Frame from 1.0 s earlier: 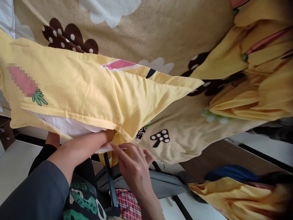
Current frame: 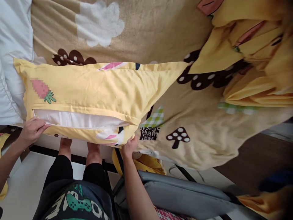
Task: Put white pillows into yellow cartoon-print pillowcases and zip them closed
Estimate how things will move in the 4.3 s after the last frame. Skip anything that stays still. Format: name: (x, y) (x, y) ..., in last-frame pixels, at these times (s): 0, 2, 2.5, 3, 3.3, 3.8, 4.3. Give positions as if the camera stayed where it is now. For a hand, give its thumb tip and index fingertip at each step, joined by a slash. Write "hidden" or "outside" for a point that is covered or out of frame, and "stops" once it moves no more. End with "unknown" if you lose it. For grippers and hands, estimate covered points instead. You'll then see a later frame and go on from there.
pillow in yellow carrot-print pillowcase: (89, 103) (89, 101) (89, 107) (89, 111) (90, 110) (89, 118) (95, 123)
left hand: (48, 125)/(43, 130) (31, 127)/(32, 127) (31, 117)/(32, 113) (27, 104)/(32, 107) (51, 131)/(51, 124) (41, 137)/(40, 139) (35, 127)/(35, 128)
right hand: (132, 133)/(130, 137) (136, 140)/(137, 141) (145, 117)/(139, 119) (148, 115)/(148, 118) (113, 137)/(116, 133) (124, 148)/(127, 142) (142, 144)/(135, 146)

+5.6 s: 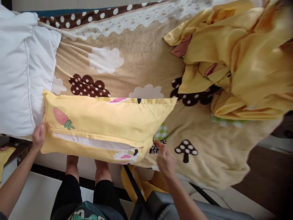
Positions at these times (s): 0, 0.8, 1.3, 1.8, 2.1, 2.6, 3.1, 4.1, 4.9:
pillow in yellow carrot-print pillowcase: (101, 127) (109, 119) (116, 113) (114, 111) (116, 111) (116, 109) (115, 109) (115, 108) (113, 110)

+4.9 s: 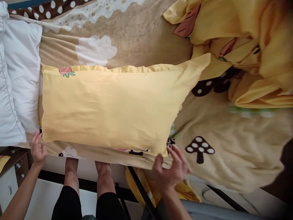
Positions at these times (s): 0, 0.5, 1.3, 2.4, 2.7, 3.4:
left hand: (44, 142)/(41, 132) (89, 107)/(92, 93) (88, 106)/(90, 94) (88, 107)/(90, 95) (94, 86)/(92, 75) (44, 96)/(37, 85)

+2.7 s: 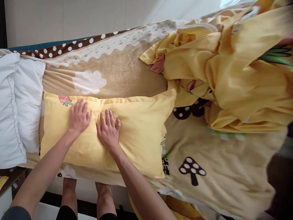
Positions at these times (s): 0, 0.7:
left hand: (89, 114)/(87, 104) (46, 123)/(41, 113)
right hand: (99, 123)/(102, 112) (157, 119)/(166, 109)

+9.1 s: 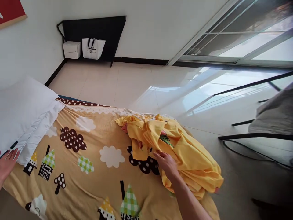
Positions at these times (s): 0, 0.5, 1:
yellow cartoon-print pillowcase: (190, 158) (137, 173) (90, 187)

